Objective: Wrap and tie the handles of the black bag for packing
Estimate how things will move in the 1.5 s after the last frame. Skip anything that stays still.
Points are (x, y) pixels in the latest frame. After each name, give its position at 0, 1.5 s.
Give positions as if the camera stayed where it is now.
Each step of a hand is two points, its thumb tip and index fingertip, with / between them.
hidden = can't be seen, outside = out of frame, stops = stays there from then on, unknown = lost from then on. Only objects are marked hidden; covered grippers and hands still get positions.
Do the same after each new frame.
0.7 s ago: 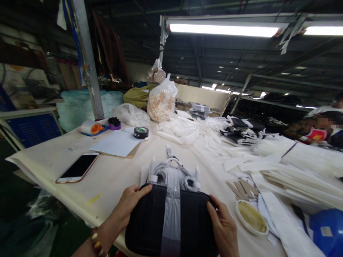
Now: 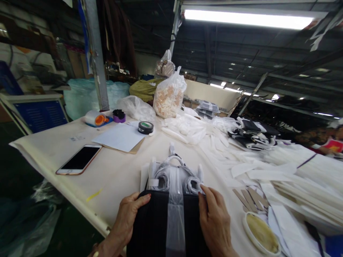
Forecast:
right hand: (201, 196)/(198, 187) (176, 213)/(174, 197)

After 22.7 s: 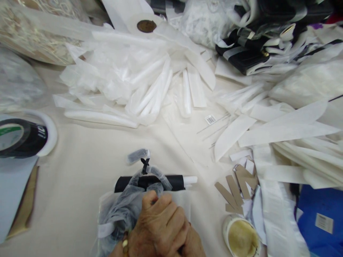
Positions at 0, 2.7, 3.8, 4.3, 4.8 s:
black bag with plastic-wrapped handles: (146, 221) (139, 231) (135, 231) (140, 235) (155, 223)
left hand: (183, 217)/(181, 228) (123, 222)/(127, 214) (127, 229)/(132, 222) (121, 225)/(126, 223) (120, 224)/(123, 222)

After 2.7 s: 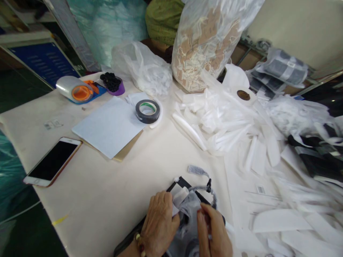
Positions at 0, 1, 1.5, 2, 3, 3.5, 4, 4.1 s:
black bag with plastic-wrapped handles: (180, 228) (181, 226) (186, 233) (181, 234) (182, 236) (182, 243) (172, 242) (171, 244)
left hand: (168, 210)/(173, 207) (166, 217)/(171, 215) (166, 210)/(166, 212) (166, 209)/(165, 209) (172, 208)/(173, 192) (148, 241)/(152, 199) (150, 230)/(150, 219) (153, 229)/(152, 218)

